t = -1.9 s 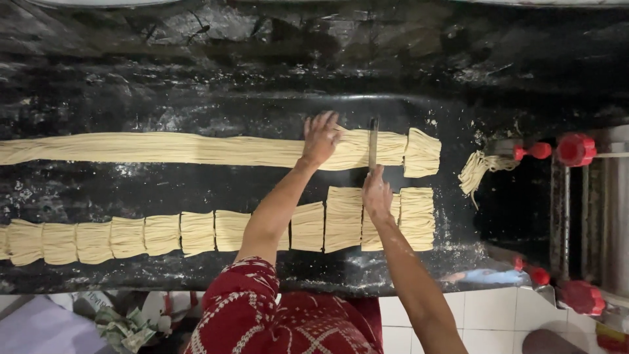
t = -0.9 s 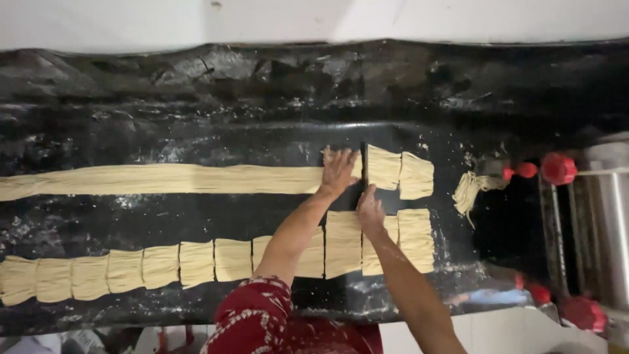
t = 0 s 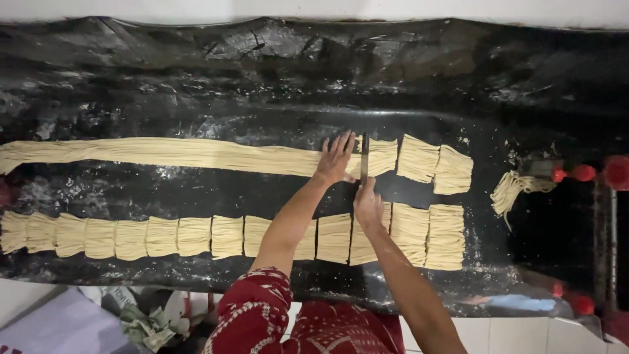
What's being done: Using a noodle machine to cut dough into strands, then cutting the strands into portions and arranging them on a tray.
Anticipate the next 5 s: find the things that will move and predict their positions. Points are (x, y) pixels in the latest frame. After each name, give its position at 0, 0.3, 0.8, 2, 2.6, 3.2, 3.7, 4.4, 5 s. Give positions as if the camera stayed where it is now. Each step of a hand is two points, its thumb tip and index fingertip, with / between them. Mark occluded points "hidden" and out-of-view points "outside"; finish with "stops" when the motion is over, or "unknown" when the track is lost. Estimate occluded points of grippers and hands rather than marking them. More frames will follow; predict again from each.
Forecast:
cleaver knife: (365, 163) (364, 161) (362, 163) (357, 203) (326, 169) (319, 161) (321, 146) (299, 194) (283, 162)
left hand: (353, 182)/(354, 135) (355, 181)/(358, 140) (357, 179)/(356, 142) (329, 180)/(326, 151) (317, 168)/(315, 146) (315, 169)/(315, 150) (313, 167)/(317, 152) (281, 177)/(279, 147) (279, 170)/(280, 148)
right hand: (360, 188)/(368, 181) (360, 184)/(366, 178) (356, 187)/(365, 178) (354, 228)/(358, 218) (319, 194)/(332, 184) (312, 185)/(325, 178) (315, 173)/(326, 166) (293, 220)/(300, 213) (274, 186)/(289, 180)

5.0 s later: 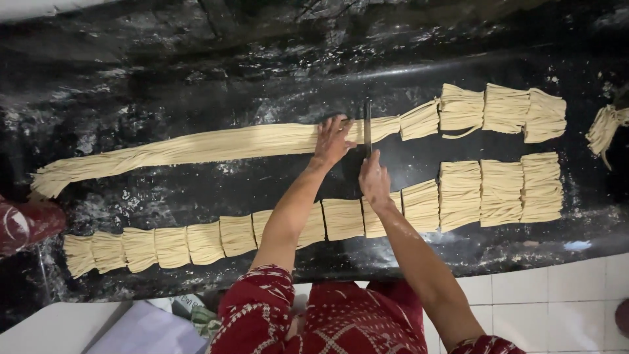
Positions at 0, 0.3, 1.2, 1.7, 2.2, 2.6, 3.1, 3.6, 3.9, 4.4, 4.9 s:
cleaver knife: (368, 133) (365, 133) (367, 182) (333, 140) (327, 136) (322, 118) (320, 186) (287, 142) (285, 141) (284, 133) (285, 187)
left hand: (353, 143)/(352, 119) (358, 141)/(355, 121) (349, 148)/(347, 118) (322, 150)/(317, 124) (323, 147)/(319, 124) (317, 148)/(317, 128) (295, 158)/(288, 122) (285, 151)/(277, 126) (287, 151)/(278, 127) (283, 149)/(281, 128) (268, 160)/(255, 126)
right hand: (364, 160)/(374, 152) (362, 162)/(372, 151) (368, 214)/(376, 199) (330, 170)/(341, 159) (326, 164)/(336, 154) (319, 148)/(332, 138) (317, 214)/(321, 210) (284, 169)/(295, 160) (283, 168)/(293, 160) (283, 159)/(294, 150) (281, 219)/(293, 204)

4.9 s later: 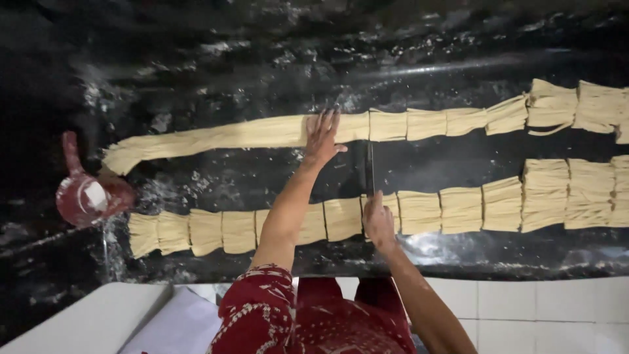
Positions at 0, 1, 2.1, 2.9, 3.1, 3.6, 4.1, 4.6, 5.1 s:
cleaver knife: (371, 173) (338, 130) (306, 131) (307, 122) (305, 151) (287, 156) (263, 133) (268, 128) (247, 152)
left hand: (346, 146)/(339, 110) (333, 142)/(331, 118) (301, 141)/(295, 116) (298, 142)/(299, 123) (301, 138)/(297, 116) (271, 147)/(264, 120) (261, 144)/(259, 128) (264, 140)/(259, 129) (230, 147)/(224, 121)
right hand: (366, 205)/(376, 190) (334, 156)/(346, 148) (303, 159)/(313, 150) (304, 148)/(315, 138) (301, 179)/(313, 168) (285, 185)/(293, 177) (261, 159)/(272, 151) (265, 158)/(276, 151) (242, 179)/(251, 171)

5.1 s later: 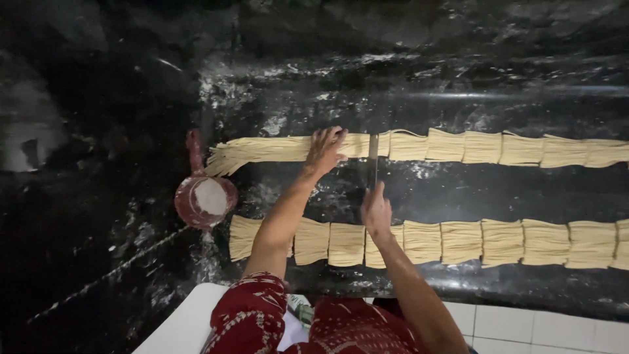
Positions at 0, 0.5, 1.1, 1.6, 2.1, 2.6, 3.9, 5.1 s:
cleaver knife: (372, 165) (354, 146) (357, 167) (338, 168) (318, 148) (320, 133) (288, 145) (254, 150)
left hand: (347, 158)/(348, 131) (347, 156)/(346, 138) (351, 153)/(344, 132) (314, 161)/(310, 134) (314, 159)/(308, 138) (308, 156)/(309, 142) (284, 156)/(279, 143) (252, 171)/(252, 136)
right hand: (367, 193)/(374, 186) (352, 174)/(361, 163) (351, 197)/(362, 183) (335, 202)/(344, 184) (314, 179)/(325, 165) (315, 166)/(324, 156) (283, 171)/(292, 160) (252, 182)/(259, 168)

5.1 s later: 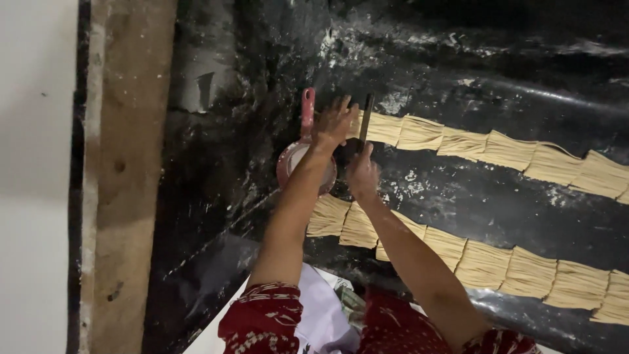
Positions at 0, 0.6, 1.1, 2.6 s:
cleaver knife: (366, 125) (367, 120) (360, 133) outside
frayed bunch of noodle strands: (327, 121) (327, 121) (324, 120) (601, 212)
left hand: (343, 145)/(355, 106) (351, 141)/(361, 111) (352, 117)/(351, 108) outside
right hand: (354, 160)/(365, 146) (359, 151)/(370, 139) (355, 161)/(364, 146) outside

